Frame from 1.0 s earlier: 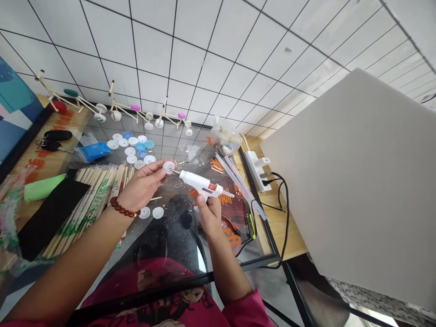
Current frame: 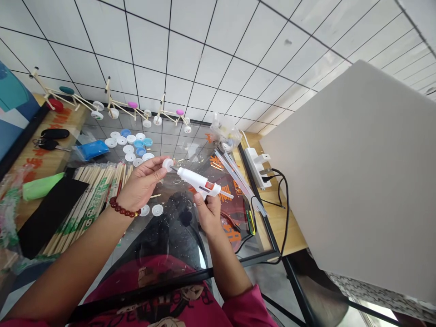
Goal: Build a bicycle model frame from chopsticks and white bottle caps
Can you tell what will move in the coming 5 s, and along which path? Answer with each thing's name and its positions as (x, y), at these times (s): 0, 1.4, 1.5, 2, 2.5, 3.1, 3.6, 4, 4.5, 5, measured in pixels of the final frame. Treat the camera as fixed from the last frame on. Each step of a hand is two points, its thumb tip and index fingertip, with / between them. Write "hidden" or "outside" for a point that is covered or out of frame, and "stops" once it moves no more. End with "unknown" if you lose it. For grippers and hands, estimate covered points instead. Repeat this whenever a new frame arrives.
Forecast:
white hot glue gun: (200, 183) (197, 185) (195, 186) (190, 188) (214, 179) (221, 178) stops
white bottle cap: (168, 164) (161, 166) (163, 168) (167, 170) (162, 166) (150, 160) (137, 155) (127, 152) (127, 156) (145, 165)
short chopstick piece: hidden hidden hidden hidden hidden hidden hidden hidden (156, 182) (163, 171)
left hand: (170, 168)/(169, 159) (165, 172)/(165, 164) (167, 174)/(167, 167) (170, 177)/(170, 157) (164, 171)/(156, 142) (152, 164)/(146, 147) (140, 159)/(136, 152) (130, 157)/(129, 149) (129, 160)/(129, 152) (144, 168)/(144, 162)
right hand: (194, 194)/(192, 188) (194, 196)/(192, 187) (192, 196)/(191, 187) (188, 197)/(188, 189) (206, 189)/(207, 181) (216, 184)/(219, 182) (225, 202)/(229, 206) (157, 198)/(154, 196) (157, 184)/(153, 184) (169, 176)/(164, 175)

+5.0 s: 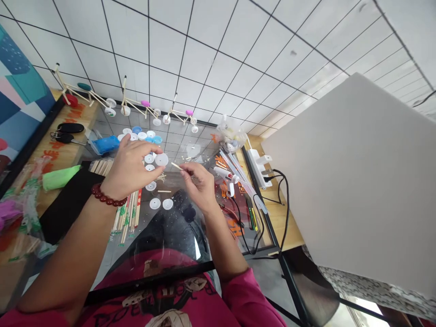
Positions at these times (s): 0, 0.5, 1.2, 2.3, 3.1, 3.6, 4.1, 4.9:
white bottle cap: (161, 160) (174, 169) (176, 173) (179, 172) (152, 160) (171, 170) (176, 182) (178, 183)
left hand: (160, 163)/(161, 157) (171, 171)/(177, 166) (174, 174)/(185, 169) (182, 178)/(181, 167) (154, 165)/(155, 157) (174, 175)/(172, 168) (176, 186)/(177, 177) (148, 188)/(152, 185)
right hand: (183, 171)/(178, 170) (182, 171)/(174, 169) (184, 173)/(177, 172) (190, 174)/(187, 171) (166, 175)/(162, 175) (220, 190)/(224, 190) (224, 178)/(226, 176) (215, 182)/(215, 179)

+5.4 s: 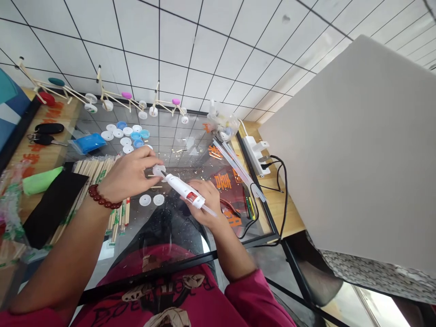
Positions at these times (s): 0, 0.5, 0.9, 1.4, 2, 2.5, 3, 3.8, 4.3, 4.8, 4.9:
white hot glue gun: (186, 192) (185, 191) (192, 190) (198, 183) (197, 184) (197, 184) (196, 184) (222, 166) stops
white bottle cap: (159, 170) (164, 173) (158, 167) (161, 155) (168, 162) (167, 163) (168, 161) (150, 147) (142, 148) (166, 166) (170, 170)
left hand: (161, 173)/(164, 168) (163, 175)/(169, 175) (160, 169)/(163, 166) (163, 156)/(165, 150) (170, 165)/(174, 157) (173, 170)/(174, 157) (171, 162)/(172, 157) (151, 148)/(150, 141) (144, 146)/(140, 145) (165, 164)/(168, 158) (171, 168)/(172, 161)
right hand: (185, 197)/(184, 189) (183, 196)/(183, 187) (186, 196)/(187, 187) (191, 189)/(191, 183) (189, 191)/(189, 183) (189, 190)/(189, 184) (189, 191)/(188, 184) (215, 171)/(217, 170) unknown

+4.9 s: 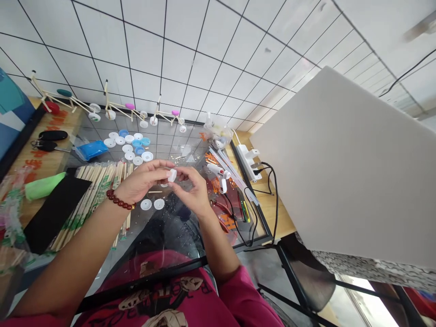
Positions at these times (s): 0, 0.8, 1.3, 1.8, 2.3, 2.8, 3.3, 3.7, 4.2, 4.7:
white bottle cap: (165, 182) (166, 181) (172, 177) (176, 175) (182, 179) stops
white bottle cap: (172, 175) (182, 179) (183, 181) (187, 176) (187, 178) stops
left hand: (174, 173)/(173, 167) (166, 185)/(165, 180) (172, 183)/(172, 177) (179, 181)/(180, 173) (182, 185)/(186, 177) (183, 185)/(184, 178) (184, 186)/(181, 183) (184, 188)/(182, 184) (184, 183)/(183, 176) (180, 180)/(173, 178)
right hand: (169, 184)/(173, 170) (180, 184)/(182, 176) (180, 185)/(181, 179) (187, 180)/(185, 176) (187, 183)/(184, 176) (187, 182)/(183, 177) (187, 183)/(183, 177) (186, 184)/(183, 178) (184, 186)/(185, 177) (180, 187)/(182, 177)

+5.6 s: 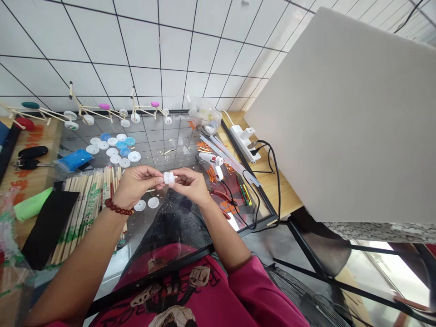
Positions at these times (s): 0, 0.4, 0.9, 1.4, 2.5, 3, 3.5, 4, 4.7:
left hand: (168, 179)/(160, 177) (171, 176)/(165, 172) (169, 173)/(163, 171) (171, 180)/(168, 170) (173, 179)/(168, 168) (171, 178)/(170, 169) (168, 180)/(174, 177) (174, 181)/(173, 171) (176, 180)/(172, 169)
right hand: (167, 186)/(169, 175) (169, 178)/(170, 170) (168, 182)/(172, 163) (165, 185)/(167, 173) (171, 178)/(169, 172) (174, 179)/(171, 179) (172, 179)/(171, 179) (182, 169)/(182, 180) (167, 182)/(168, 165)

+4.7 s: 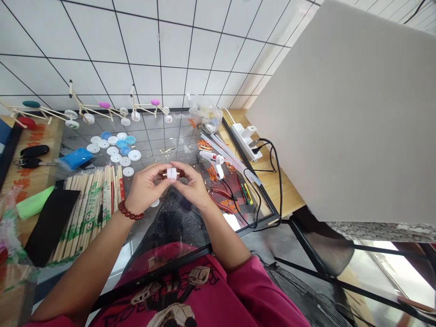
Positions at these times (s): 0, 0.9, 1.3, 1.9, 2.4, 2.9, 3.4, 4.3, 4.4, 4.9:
white bottle cap: (170, 174) (168, 175) (169, 172) (172, 169) (177, 172) (173, 171) (169, 170) (157, 180) (157, 181) (153, 184)
white bottle cap: (174, 174) (174, 175) (175, 172) (172, 174) (179, 176) (176, 176) (170, 175) (158, 185) (158, 186) (152, 189)
short chopstick piece: (172, 174) (171, 175) (172, 172) (172, 166) (176, 169) (173, 168) hidden hidden hidden (153, 182)
left hand: (176, 179)/(173, 168) (172, 174)/(169, 171) (173, 178)/(173, 168) (175, 178)/(168, 177) (167, 175)/(169, 180) (167, 202)/(160, 205) unknown
right hand: (167, 181)/(168, 163) (167, 181)/(168, 170) (170, 178)/(168, 166) (171, 179)/(170, 165) (171, 179)/(172, 168) (176, 176)/(170, 166) (169, 176)/(169, 167) (163, 183)/(162, 172) (162, 187)/(163, 175) (158, 190)/(160, 187)

